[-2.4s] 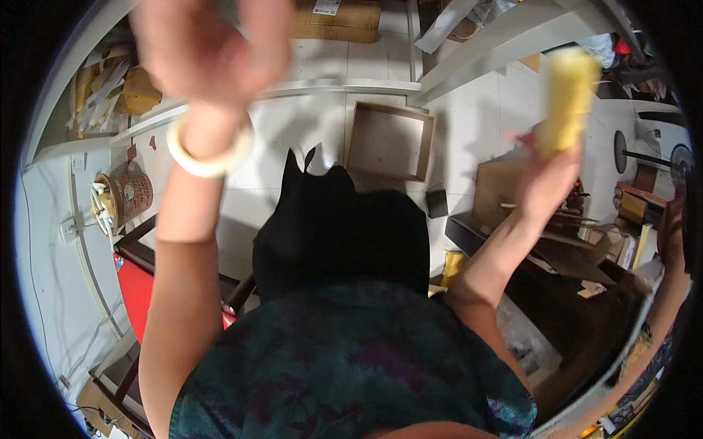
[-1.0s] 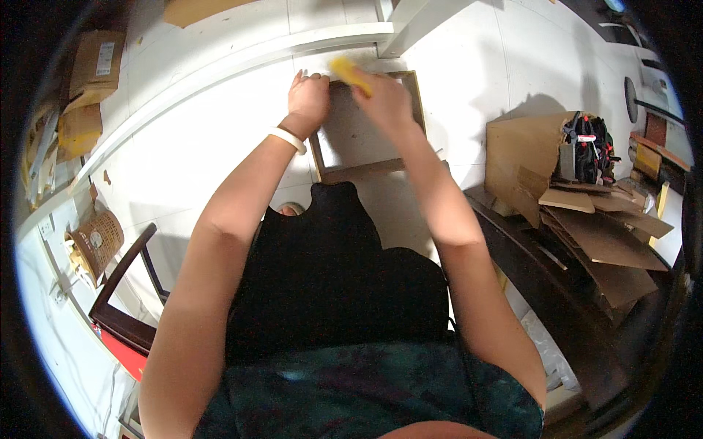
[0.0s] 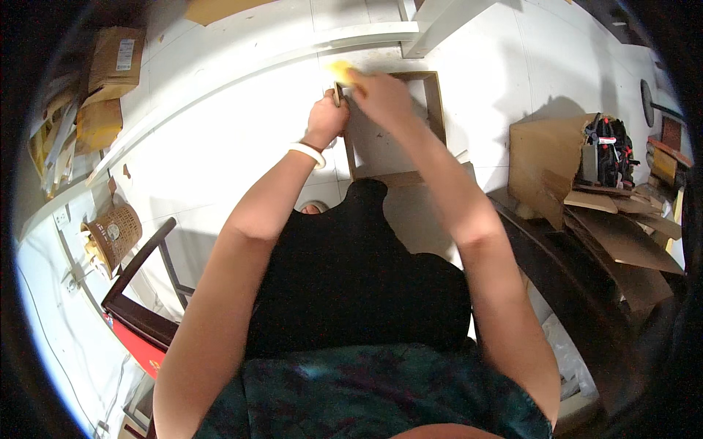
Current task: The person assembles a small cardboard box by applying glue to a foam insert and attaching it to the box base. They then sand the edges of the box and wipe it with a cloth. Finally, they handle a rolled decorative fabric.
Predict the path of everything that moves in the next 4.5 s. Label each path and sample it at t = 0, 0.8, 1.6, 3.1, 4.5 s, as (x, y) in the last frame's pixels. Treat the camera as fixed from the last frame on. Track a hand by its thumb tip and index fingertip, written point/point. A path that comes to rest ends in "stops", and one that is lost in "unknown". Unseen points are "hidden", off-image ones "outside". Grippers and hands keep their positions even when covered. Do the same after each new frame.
open cardboard box frame: (393, 127) (396, 134) (388, 110) (404, 129) (406, 114)
yellow foam sponge strip: (346, 75) (389, 72) (463, 103) (447, 113) (456, 214)
left hand: (345, 101)/(334, 94) (348, 121)/(335, 122) (337, 109)/(314, 100) (371, 85)/(360, 90) (353, 107)/(347, 102)
right hand: (366, 87)/(363, 74) (387, 80)/(390, 64) (466, 100)/(472, 93) (452, 125)/(455, 124) (468, 213)/(462, 204)

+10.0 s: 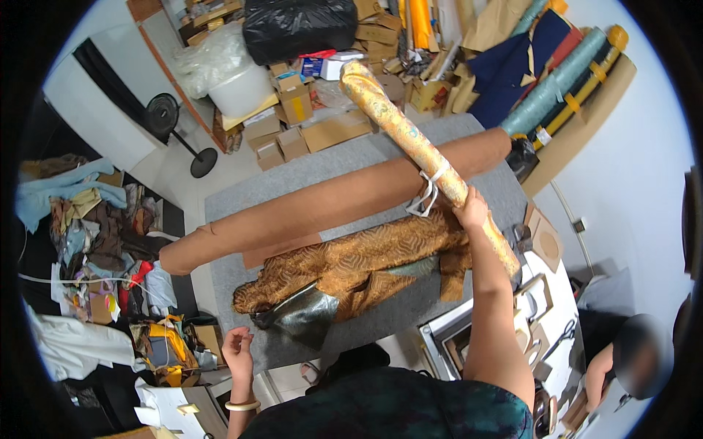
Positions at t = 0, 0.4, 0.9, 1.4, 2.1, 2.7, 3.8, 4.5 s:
gold patterned fabric roll: (431, 162) (222, 240) (166, 427) outside outside outside hidden hidden
left hand: (245, 332)/(246, 330) (180, 301)/(188, 277) outside/(147, 435) outside unknown
right hand: (455, 210)/(469, 187) (329, 210)/(309, 191) (189, 362)/(154, 360) (193, 431)/(171, 418) (201, 433)/(185, 426) outside outside outside

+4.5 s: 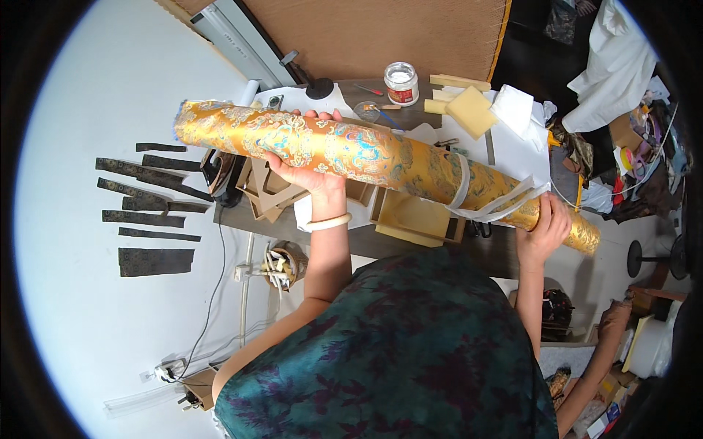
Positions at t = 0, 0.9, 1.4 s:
gold patterned fabric roll: (379, 159) (434, 140) (516, 188)
left hand: (260, 159)/(299, 114) (370, 101)/(387, 92) (407, 156)/(416, 155)
right hand: (526, 209)/(544, 192) (496, 271)/(520, 241) (505, 252)/(525, 246)

